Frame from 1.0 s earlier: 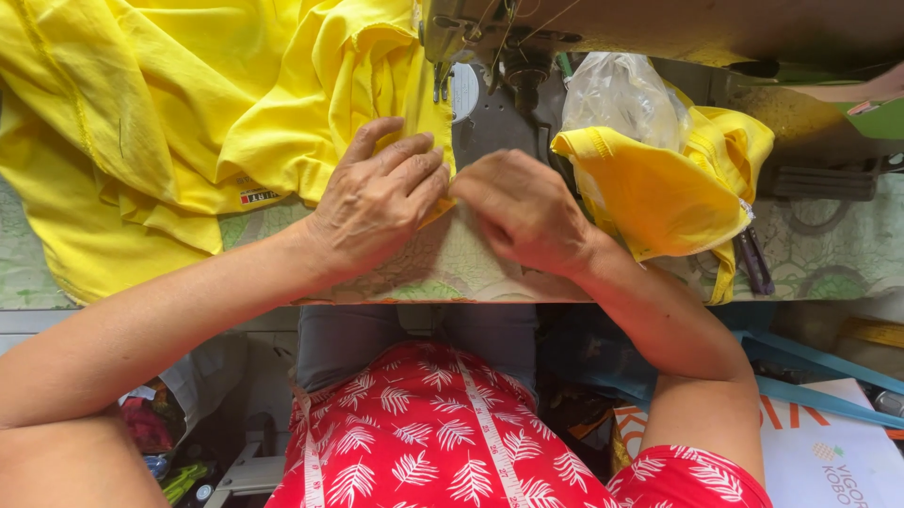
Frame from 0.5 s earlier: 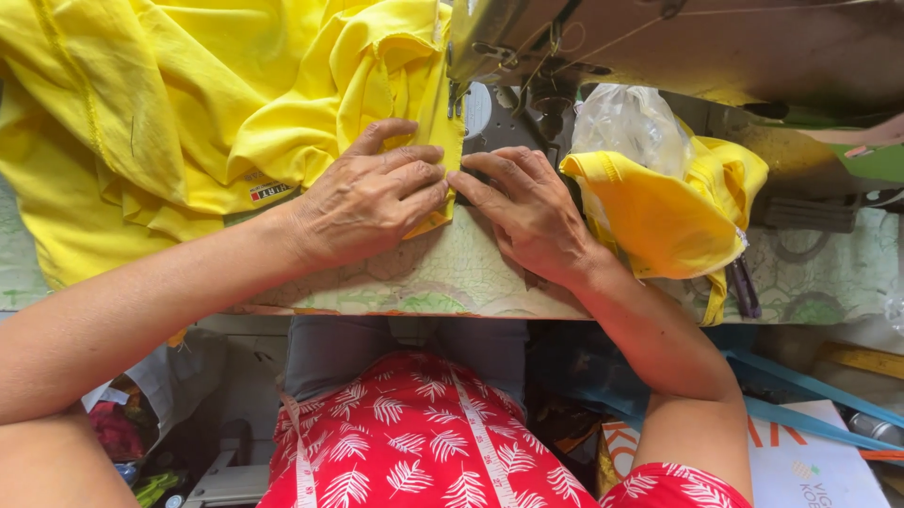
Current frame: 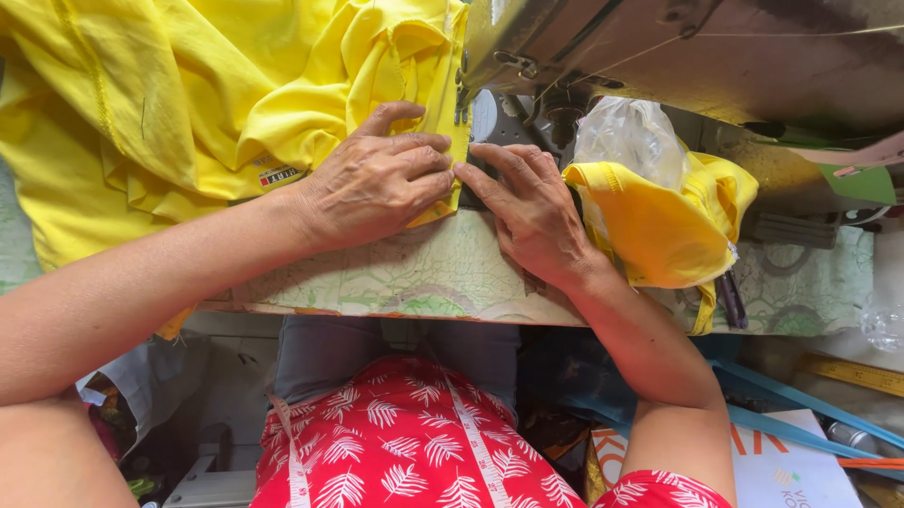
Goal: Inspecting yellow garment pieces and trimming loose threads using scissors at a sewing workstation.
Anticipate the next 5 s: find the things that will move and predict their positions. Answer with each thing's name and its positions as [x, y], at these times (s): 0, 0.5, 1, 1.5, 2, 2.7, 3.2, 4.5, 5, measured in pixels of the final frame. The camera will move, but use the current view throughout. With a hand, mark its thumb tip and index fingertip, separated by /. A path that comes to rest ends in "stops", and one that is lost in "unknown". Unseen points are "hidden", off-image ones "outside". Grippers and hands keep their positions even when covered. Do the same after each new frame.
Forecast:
large yellow shirt: [233, 110] [229, 99] [210, 55] [196, 60] [200, 169] [184, 87] [147, 152] [236, 144] [236, 122]
left hand: [451, 173]/[443, 178] [454, 146]/[445, 150] [462, 141]/[462, 115] outside [297, 243]/[274, 197] outside [347, 168]/[448, 106] [306, 29]/[331, 35] [302, 20]/[323, 17]
right hand: [491, 192]/[458, 167] [497, 169]/[463, 139] [505, 167]/[472, 129] [475, 184]/[462, 150] [471, 205]/[462, 187] [407, 156]/[413, 134] [396, 215]/[383, 136] [411, 195]/[398, 158] [363, 173]/[375, 145]

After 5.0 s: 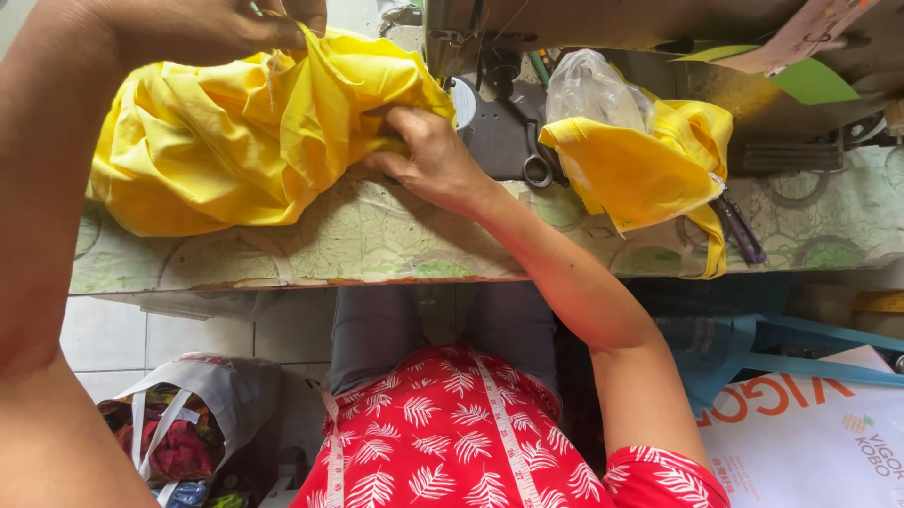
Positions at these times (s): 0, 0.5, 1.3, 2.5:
large yellow shirt: [266, 130] [270, 141] [279, 165] [291, 175]
left hand: [301, 48]/[317, 45] [276, 59]/[300, 64] [313, 102]/[311, 102] [331, 167]/[342, 153]
right hand: [364, 158]/[371, 136] [407, 194]/[384, 145] [368, 97]/[357, 76] [425, 202]/[409, 178]

